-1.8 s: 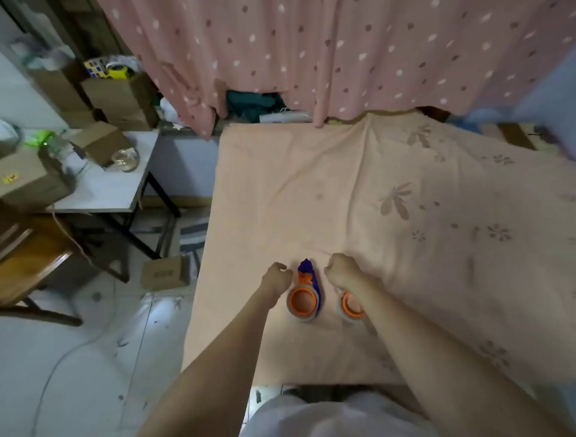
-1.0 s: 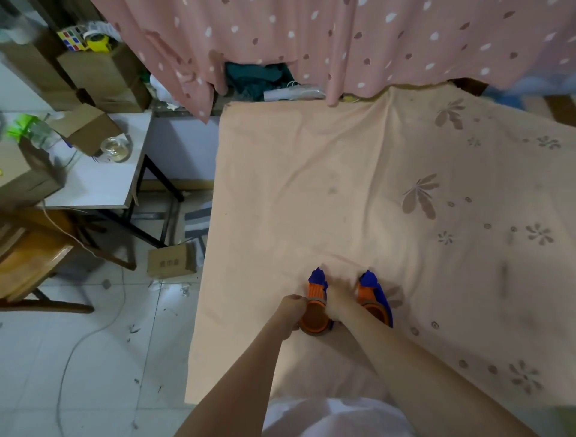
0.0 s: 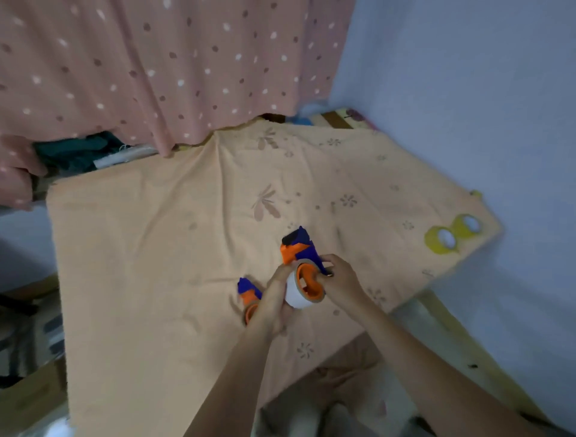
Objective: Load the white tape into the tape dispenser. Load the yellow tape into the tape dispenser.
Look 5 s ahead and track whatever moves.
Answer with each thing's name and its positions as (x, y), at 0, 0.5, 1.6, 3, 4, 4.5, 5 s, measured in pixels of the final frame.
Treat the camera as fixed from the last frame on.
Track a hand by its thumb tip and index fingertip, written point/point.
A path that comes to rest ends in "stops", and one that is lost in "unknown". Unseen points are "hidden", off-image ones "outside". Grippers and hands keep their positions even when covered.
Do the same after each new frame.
blue and orange tape dispenser: (304, 261) (444, 249) (481, 187) (448, 167) (409, 198) (408, 202) (418, 204)
white tape roll: (304, 285) (443, 271) (477, 202) (443, 187) (416, 208) (416, 212) (418, 213)
left hand: (294, 266)/(301, 267) (446, 253)/(436, 255) (485, 185)/(471, 191) (435, 182)/(436, 184) (407, 198)/(395, 201) (406, 202)/(393, 206) (415, 203)/(403, 207)
right hand: (311, 271)/(313, 261) (454, 261)/(453, 253) (493, 191)/(487, 190) (458, 194)/(441, 164) (424, 214)/(413, 194) (420, 218)/(414, 197) (443, 248)/(433, 222)

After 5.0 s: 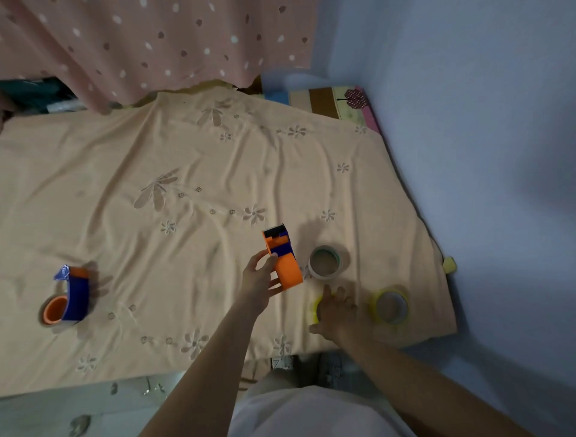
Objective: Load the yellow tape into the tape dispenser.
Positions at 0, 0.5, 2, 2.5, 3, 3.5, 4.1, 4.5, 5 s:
blue and orange tape dispenser: (283, 257) (277, 253) (276, 218) (239, 229) (166, 239) (80, 268) (9, 293) outside outside
yellow tape roll: (324, 311) (331, 284) (266, 243) (236, 255) (163, 266) (60, 297) outside outside outside
left hand: (276, 255)/(270, 252) (270, 252)/(263, 246) (268, 251)/(270, 231) (232, 261)/(230, 253) (157, 269)/(160, 269) (50, 299)/(50, 295) outside outside outside
right hand: (309, 326)/(330, 283) (317, 288)/(337, 272) (278, 231)/(299, 209) (243, 253)/(239, 241) (174, 257)/(161, 248) (67, 295)/(66, 280) outside outside outside

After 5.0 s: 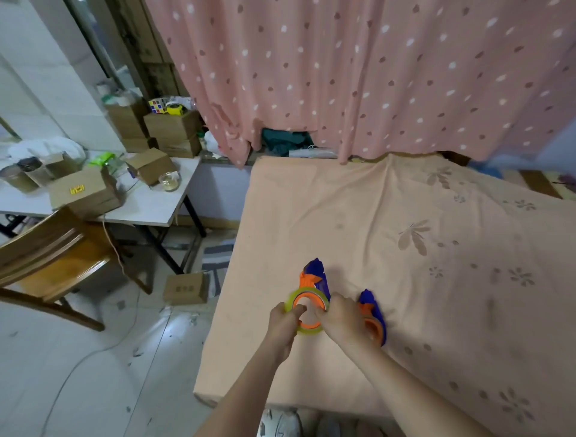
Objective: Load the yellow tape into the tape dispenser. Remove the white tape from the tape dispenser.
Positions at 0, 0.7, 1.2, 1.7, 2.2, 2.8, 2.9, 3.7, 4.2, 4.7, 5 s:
blue and orange tape dispenser: (312, 291) (289, 303) (288, 302) (288, 306) (288, 306) hidden hidden hidden hidden hidden hidden
blue and orange tape dispenser: (371, 317) (371, 317) (371, 317) (368, 317) (425, 304) outside outside outside outside outside outside
white tape roll: (371, 332) (371, 332) (371, 332) (367, 333) (410, 320) outside outside outside outside outside outside
yellow tape roll: (308, 310) (284, 316) (284, 314) (286, 315) (286, 315) hidden hidden hidden hidden hidden hidden
left hand: (304, 310)/(303, 310) (274, 316)/(268, 317) (270, 310)/(268, 309) (358, 333)/(364, 329) (425, 304)/(424, 315) outside outside outside outside outside outside
right hand: (319, 305)/(329, 308) (301, 315)/(299, 317) (302, 302)/(310, 307) (377, 329)/(381, 327) (419, 311)/(417, 326) outside outside outside outside outside outside

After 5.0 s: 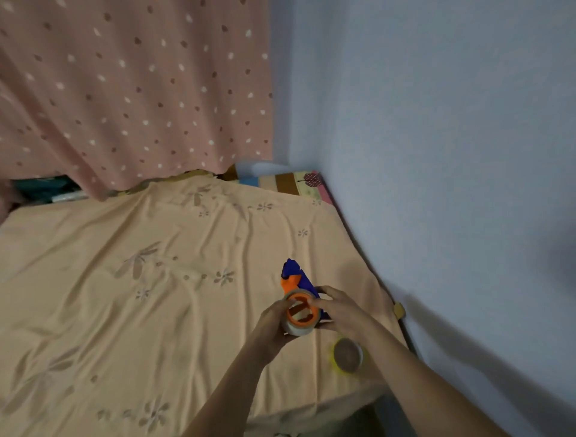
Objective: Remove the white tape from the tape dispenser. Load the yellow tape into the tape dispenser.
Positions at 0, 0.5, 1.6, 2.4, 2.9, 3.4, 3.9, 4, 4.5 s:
blue and orange tape dispenser: (300, 291) (298, 281) (287, 270) (287, 280) (292, 286) (282, 288) (279, 264) (277, 264) (280, 255)
white tape roll: (300, 313) (294, 304) (326, 274) (331, 309) (337, 311) stops
yellow tape roll: (347, 356) (347, 356) (347, 356) (347, 356) (341, 353) (334, 323) (293, 281) (290, 283) (278, 278)
left hand: (295, 300)/(299, 302) (292, 291)/(300, 293) (278, 271)/(282, 270) (282, 283)/(278, 279) (288, 288)/(285, 285) (277, 290)/(271, 282) (265, 267)/(274, 255) (259, 269)/(269, 257) (288, 288)/(280, 265)
right hand: (305, 300)/(308, 292) (317, 282)/(314, 279) (315, 275)/(326, 259) (321, 318)/(334, 291) (322, 352)/(350, 316) (326, 333)/(338, 311) (292, 295)/(295, 262) (290, 295)/(293, 262) (276, 288)/(274, 258)

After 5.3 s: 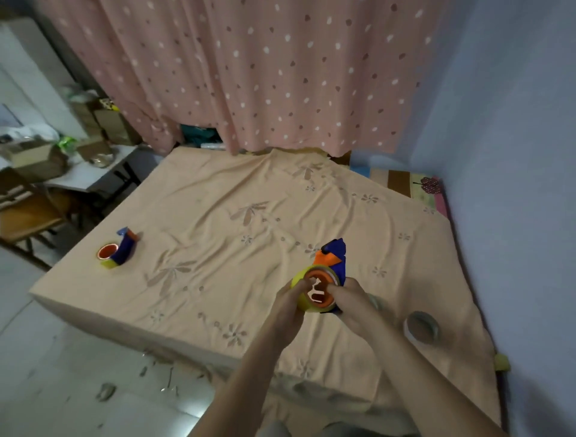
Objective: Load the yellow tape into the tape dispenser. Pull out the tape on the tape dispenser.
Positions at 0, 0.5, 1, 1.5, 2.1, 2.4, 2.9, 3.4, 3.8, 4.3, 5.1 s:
blue and orange tape dispenser: (327, 271) (231, 253) (186, 253) (168, 237) (114, 214) (105, 209) (105, 197) (110, 192) (112, 191) (115, 193) (111, 199)
yellow tape roll: (315, 289) (220, 271) (173, 269) (158, 253) (108, 224) (97, 220) (96, 212) (99, 207) (101, 206) (103, 207) (97, 212)
left hand: (315, 282)/(321, 279) (215, 267)/(226, 262) (165, 260)/(177, 261) (141, 247)/(154, 249) (93, 217)/(119, 215) (90, 213)/(113, 212) (94, 211)/(114, 197) (100, 200)/(122, 192) (100, 206)/(124, 191) (105, 201)/(125, 194) (99, 202)/(121, 201)
right hand: (321, 288)/(318, 283) (233, 268)/(228, 262) (181, 264)/(189, 261) (169, 250)/(168, 249) (114, 226)/(117, 226) (110, 217)/(111, 215) (91, 203)/(93, 199) (99, 192)/(92, 189) (114, 181)/(105, 179) (122, 176)/(116, 174) (117, 162)/(121, 162)

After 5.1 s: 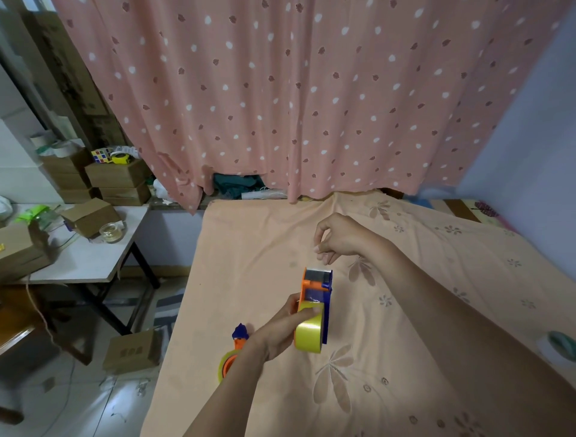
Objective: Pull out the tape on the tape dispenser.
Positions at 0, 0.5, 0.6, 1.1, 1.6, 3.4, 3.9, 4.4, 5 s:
blue and orange tape dispenser: (315, 301) (311, 297) (308, 298) (305, 307) (299, 313) (300, 310) (312, 338) (328, 353) (327, 358)
yellow tape roll: (310, 327) (300, 323) (295, 323) (290, 330) (283, 332) (298, 322) (314, 350) (332, 366) (329, 375)
left hand: (321, 312)/(316, 299) (314, 309)/(312, 295) (309, 311)/(308, 296) (303, 320)/(307, 307) (287, 320)/(299, 320) (293, 299)/(303, 308) (320, 330)/(323, 344) (326, 340)/(312, 340) (322, 353)/(311, 359)
right hand: (319, 248)/(321, 247) (324, 247)/(327, 246) (325, 250)/(329, 248) (328, 255)/(328, 246) (330, 254)/(324, 256) (304, 315)/(299, 317) unknown

